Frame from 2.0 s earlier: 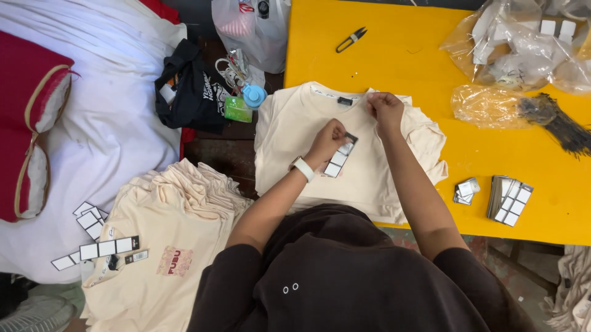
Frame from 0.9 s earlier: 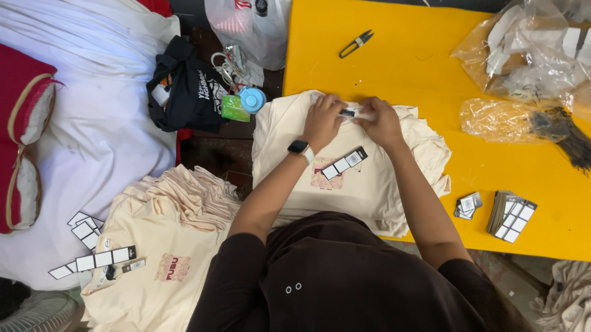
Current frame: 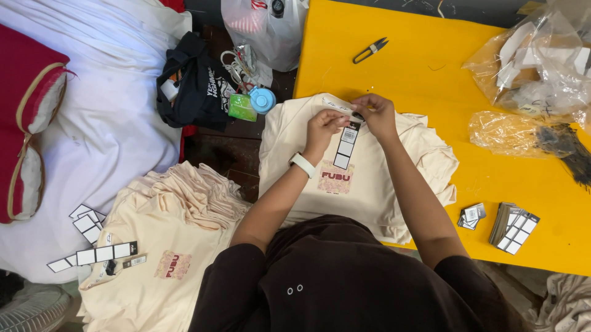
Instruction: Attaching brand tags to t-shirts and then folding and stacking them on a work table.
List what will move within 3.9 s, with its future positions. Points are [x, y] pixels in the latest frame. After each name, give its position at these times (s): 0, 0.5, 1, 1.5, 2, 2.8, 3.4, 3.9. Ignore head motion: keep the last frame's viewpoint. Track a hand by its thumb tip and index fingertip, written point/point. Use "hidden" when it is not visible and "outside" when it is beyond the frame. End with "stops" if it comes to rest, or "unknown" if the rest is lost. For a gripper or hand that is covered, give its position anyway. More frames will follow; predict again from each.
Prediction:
cream FUBU t-shirt: [353, 170] [353, 170] [353, 170] [353, 170] [353, 170] [360, 173] [390, 162] [393, 170]
black and white hang tag set: [345, 147] [344, 147] [344, 151] [349, 155] [358, 151] [358, 151] [426, 137] [438, 151]
left hand: [345, 119]/[344, 115] [341, 118]/[343, 114] [342, 123]/[343, 120] [341, 121]/[341, 121] [322, 65]/[324, 64] [194, 81]/[189, 76] [251, 205]/[249, 204] [313, 201]/[311, 206]
right hand: [351, 105]/[352, 101] [349, 113]/[349, 116] [346, 116]/[346, 120] [349, 125]/[346, 123] [442, 217]/[441, 211] [420, 226]/[425, 234] [477, 219]/[487, 225] [496, 206]/[504, 215]

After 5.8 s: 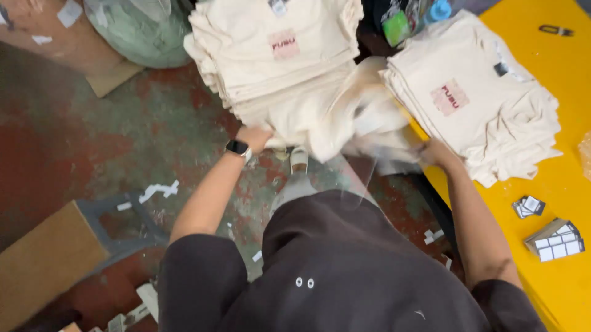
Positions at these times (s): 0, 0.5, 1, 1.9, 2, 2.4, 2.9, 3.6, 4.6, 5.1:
cream FUBU t-shirt: [342, 120] [331, 108] [367, 5] [295, 84] [289, 71] outside [284, 46] [271, 33] stops
black and white hang tag set: hidden hidden [319, 88] hidden hidden hidden outside stops
black and white hang tag set: hidden hidden hidden hidden hidden hidden hidden hidden outside [556, 260]
left hand: [271, 133]/[275, 130] [213, 114]/[199, 107] unknown
right hand: [420, 145]/[419, 147] [455, 101]/[462, 86] [539, 35]/[535, 25] [415, 15]/[410, 15] outside outside [339, 52]/[336, 31] [505, 197]/[518, 198] [530, 207]/[569, 204] [574, 258]/[587, 262]

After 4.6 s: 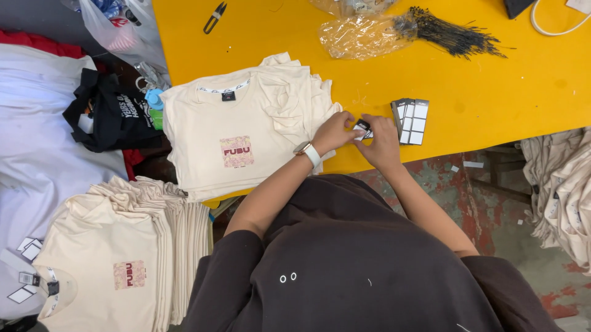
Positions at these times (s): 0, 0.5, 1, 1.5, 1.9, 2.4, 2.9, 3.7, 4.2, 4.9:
black and white hang tag set: [416, 122] [417, 126] [401, 116] [359, 106] [364, 108] [339, 96] [312, 115] [248, 143] [221, 154] [219, 142]
left hand: [358, 131]/[353, 123] [364, 134]/[362, 131] [398, 100]/[399, 97] [362, 95]/[359, 80] [369, 96]/[367, 83] [340, 81]/[334, 71] [310, 96]/[307, 88] [241, 135]/[244, 132] [230, 142]/[229, 130] [220, 95]/[222, 99]
right hand: [354, 142]/[363, 115] [422, 112]/[430, 103] [417, 91]/[416, 86] [463, 62]/[466, 62] outside outside [325, 93]/[324, 96] [258, 129]/[248, 117] [237, 91]/[239, 90] [232, 95]/[229, 86]

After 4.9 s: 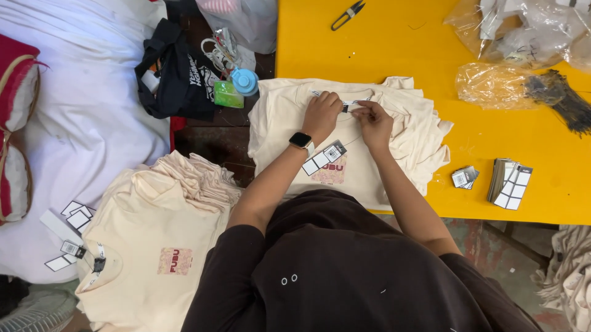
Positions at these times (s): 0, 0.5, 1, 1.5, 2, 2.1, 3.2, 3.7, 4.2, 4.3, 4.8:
black and white hang tag set: [324, 158] [324, 158] [324, 158] [334, 153] hidden hidden [326, 135] [324, 141] stops
left hand: [338, 107]/[338, 112] [342, 109]/[339, 111] [341, 107]/[338, 110] [333, 162]/[339, 160] [335, 153]/[337, 155] [336, 152]/[338, 155] [330, 107]/[328, 103] [323, 115]/[324, 114] [285, 126]/[284, 125] [265, 132]/[266, 132] [244, 174]/[248, 175]
right hand: [354, 113]/[357, 103] [346, 116]/[352, 97] [351, 118]/[356, 106] [338, 110]/[341, 101] [334, 104]/[335, 99] [334, 101]/[334, 99] [333, 100]/[333, 95] [328, 112]/[330, 105] [375, 165]/[395, 150] [403, 169]/[412, 164] [400, 196]/[398, 189]

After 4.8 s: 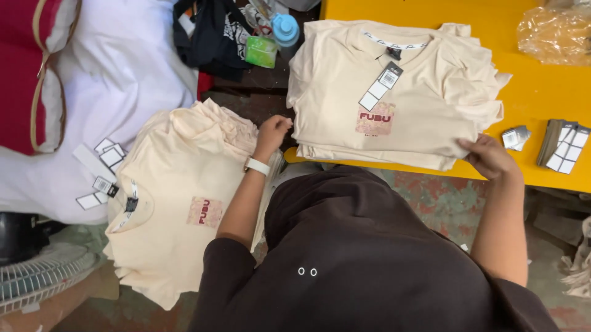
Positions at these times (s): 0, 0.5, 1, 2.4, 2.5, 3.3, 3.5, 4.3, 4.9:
cream FUBU t-shirt: [390, 92] [391, 92] [412, 109] [330, 244] [321, 243] [326, 236] [345, 260] [348, 262] [290, 284]
left hand: [287, 119]/[290, 122] [297, 118]/[291, 122] [276, 131]/[271, 143] outside outside [287, 298]/[290, 294] [272, 321]/[269, 318] [285, 326]/[288, 320] outside
right hand: [456, 145]/[452, 140] [484, 132]/[486, 125] outside [421, 178]/[412, 167] [415, 185]/[406, 165] [401, 202]/[388, 200] [389, 203]/[375, 201] [392, 208]/[381, 204] [338, 199]/[332, 203]

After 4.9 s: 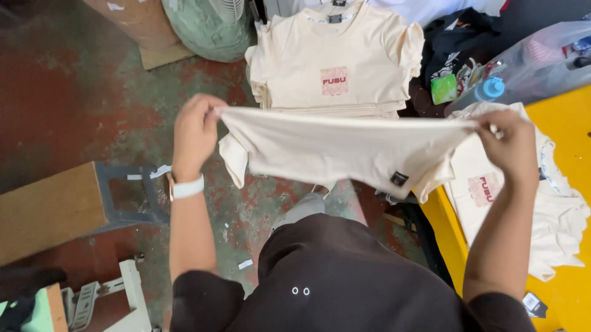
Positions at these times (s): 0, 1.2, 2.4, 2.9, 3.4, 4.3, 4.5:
cream FUBU t-shirt: [342, 148] [342, 47] stops
black and white hang tag set: hidden hidden outside outside outside [580, 328] [569, 308]
left hand: [216, 111]/[225, 109] [297, 114]/[291, 110] [555, 289]/[546, 282] [549, 298]/[548, 295] [553, 299]/[548, 295] outside/[587, 322] [588, 312]/outside
right hand: [472, 128]/[469, 124] [412, 130]/[412, 123] [542, 301]/[577, 310] outside outside outside outside

